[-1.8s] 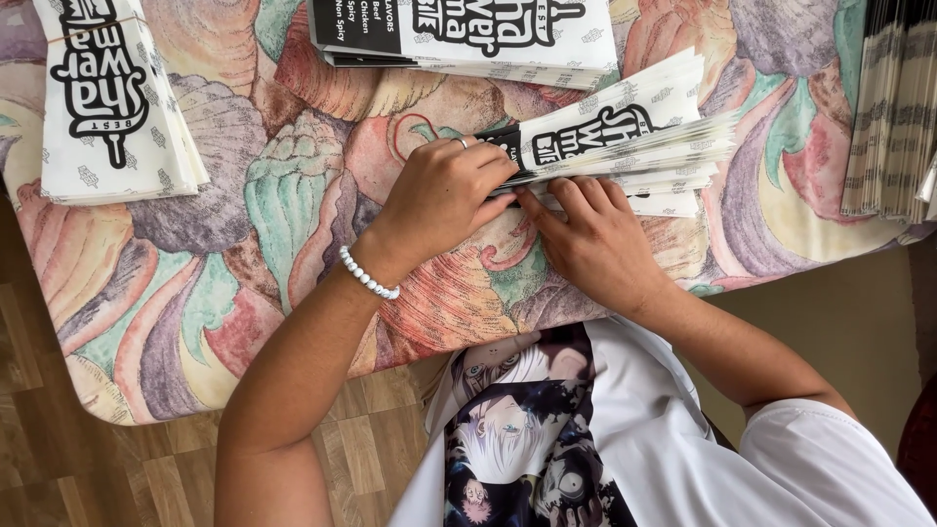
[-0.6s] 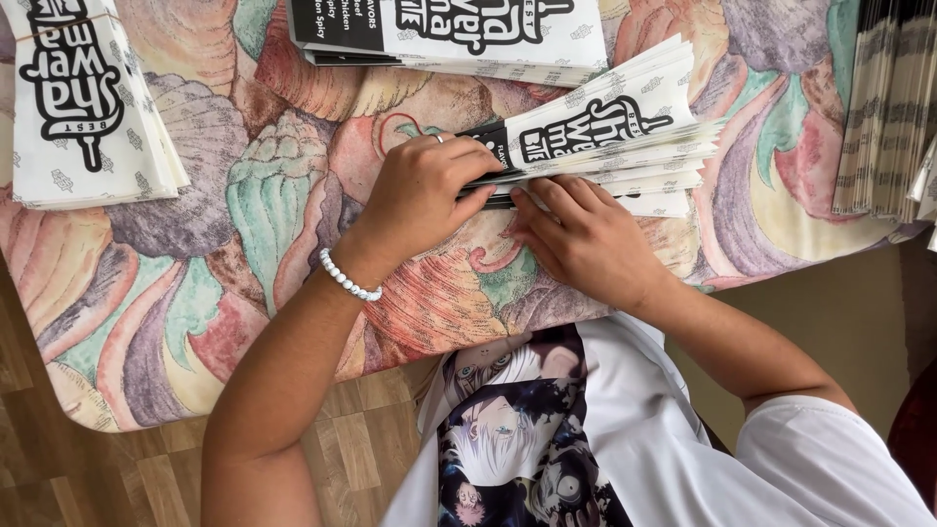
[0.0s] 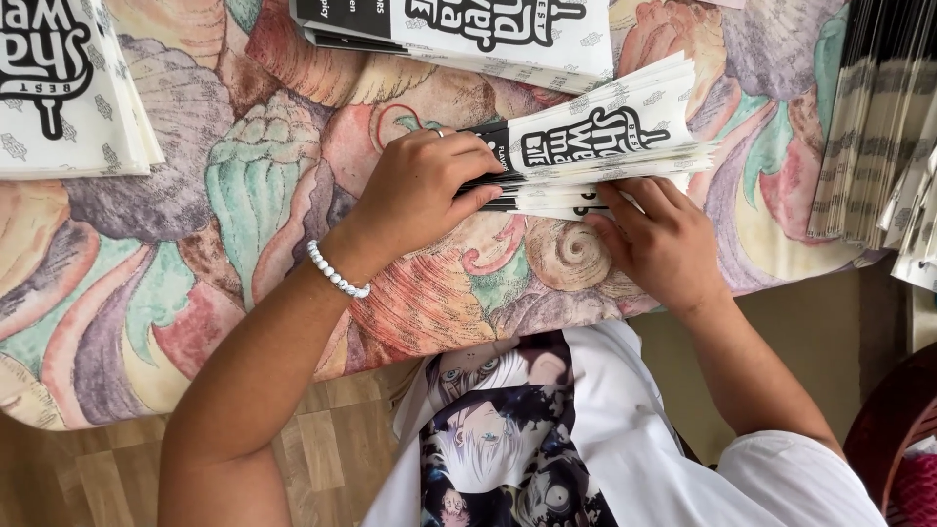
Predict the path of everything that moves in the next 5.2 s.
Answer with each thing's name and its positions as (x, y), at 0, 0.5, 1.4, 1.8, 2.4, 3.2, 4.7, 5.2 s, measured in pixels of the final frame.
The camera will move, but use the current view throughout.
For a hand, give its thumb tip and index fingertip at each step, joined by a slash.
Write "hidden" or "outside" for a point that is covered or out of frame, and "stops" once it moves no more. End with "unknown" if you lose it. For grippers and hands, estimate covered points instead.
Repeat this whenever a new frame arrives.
left hand: (494, 190)/(496, 177) (490, 170)/(489, 172) (504, 168)/(487, 173) (502, 180)/(486, 180) (488, 165)/(491, 169) (492, 184)/(481, 189) (501, 197)/(488, 180) (483, 213)/(496, 129)
right hand: (591, 216)/(602, 191) (545, 216)/(539, 207) (561, 201)/(560, 184) (571, 199)/(569, 190) (533, 205)/(532, 192) (588, 204)/(598, 179) (626, 217)/(646, 184) (568, 238)/(539, 114)

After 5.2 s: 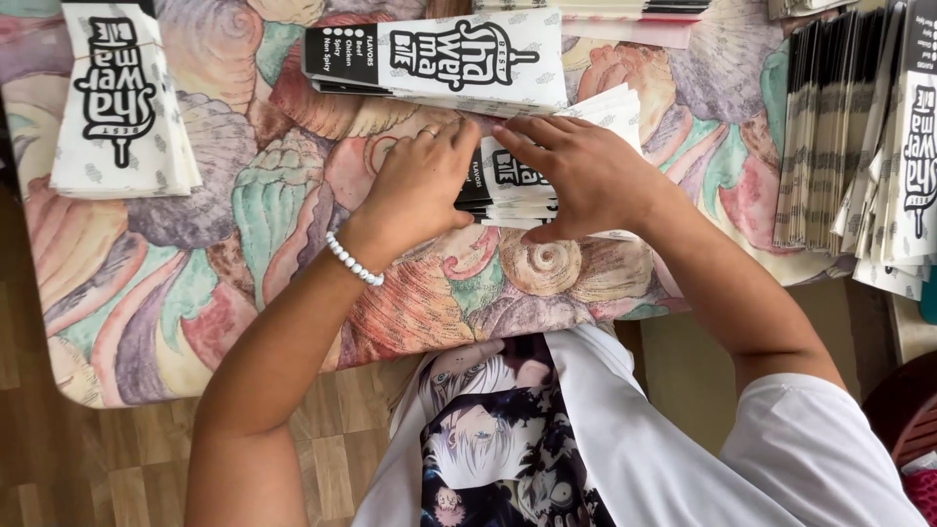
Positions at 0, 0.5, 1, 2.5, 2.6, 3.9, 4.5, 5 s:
stack of black-and-white shawarma wrappers: (539, 173) (540, 194) (513, 106) (539, 154) (539, 154) (535, 161) (464, 58) (463, 81)
second stack of black-and-white shawarma wrappers: (435, 62) (435, 62) (435, 62) (435, 62) (435, 62) (435, 62) (435, 62) (465, 100)
left hand: (464, 225)/(470, 151) (461, 231)/(473, 156) (546, 238)/(404, 69) (549, 236)/(448, 99) (549, 239)/(443, 96) (520, 237)/(508, 217) (406, 169)/outside (385, 132)/(385, 43)
right hand: (532, 242)/(498, 135) (510, 191)/(505, 140) (571, 136)/(562, 132) (532, 186)/(518, 147) (533, 185)/(518, 146) (557, 199)/(549, 176) (464, 41)/(435, 21) (423, 65)/(405, 21)

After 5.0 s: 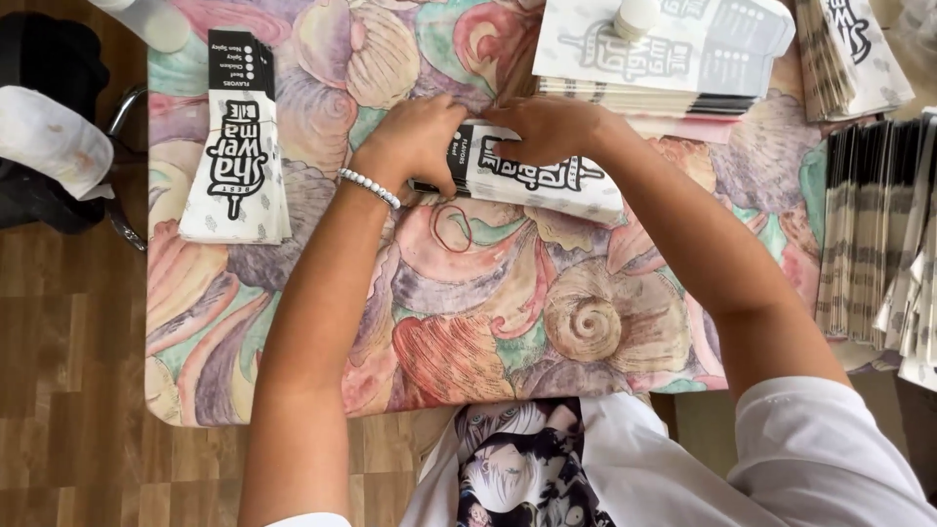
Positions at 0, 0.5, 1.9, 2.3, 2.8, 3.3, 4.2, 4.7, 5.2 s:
stack of black-and-white shawarma wrappers: (524, 165) (516, 125) (527, 90) (539, 92) (553, 65) (549, 60) (563, 72) (560, 78) (544, 82)
second stack of black-and-white shawarma wrappers: (524, 181) (514, 155) (514, 127) (527, 118) (545, 90) (540, 83) (544, 90) (545, 88) (532, 93)
left hand: (451, 204)/(460, 131) (508, 174)/(449, 48) (545, 108)/(502, 27) (558, 112)/(503, 45) (580, 105)/(499, 12) (548, 79)/(481, 15) (519, 113)/(492, 16) (496, 65)/(505, 14) (553, 110)/(494, 48)
right hand: (492, 152)/(478, 114) (518, 114)/(521, 98) (547, 122)/(546, 105) (563, 117)/(554, 88) (564, 96)/(559, 36) (543, 71)/(557, 18) (579, 90)/(561, 68) (594, 49)/(559, 47) (571, 111)/(575, 37)

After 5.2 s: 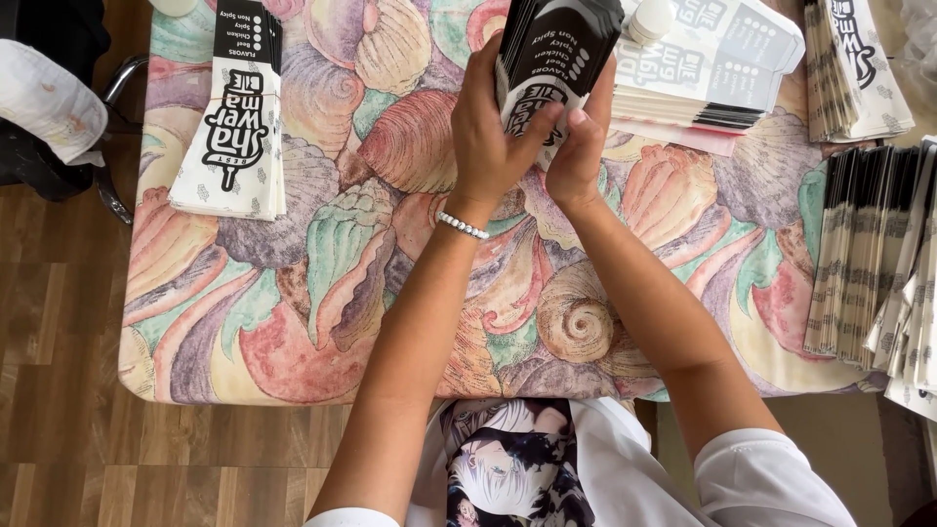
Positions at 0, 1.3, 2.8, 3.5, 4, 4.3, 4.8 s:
stack of black-and-white shawarma wrappers: (550, 76) (570, 202) (593, 81) (593, 92) (609, 103) (615, 102) (600, 101)
second stack of black-and-white shawarma wrappers: (542, 70) (566, 218) (576, 76) (577, 84) (595, 93) (601, 90) (585, 90)
left hand: (558, 105)/(503, 38) (491, 239)/(521, 160) (587, 160)/(510, 42) (598, 156)/(533, 88) (593, 177)/(546, 120) (611, 171)/(556, 113) (603, 157)/(559, 127)
right hand: (576, 107)/(585, 33) (570, 263)/(562, 149) (594, 114)/(600, 78) (650, 151)/(610, 71) (575, 150)/(775, 17) (744, 109)/(655, 4) (620, 127)/(626, 94)

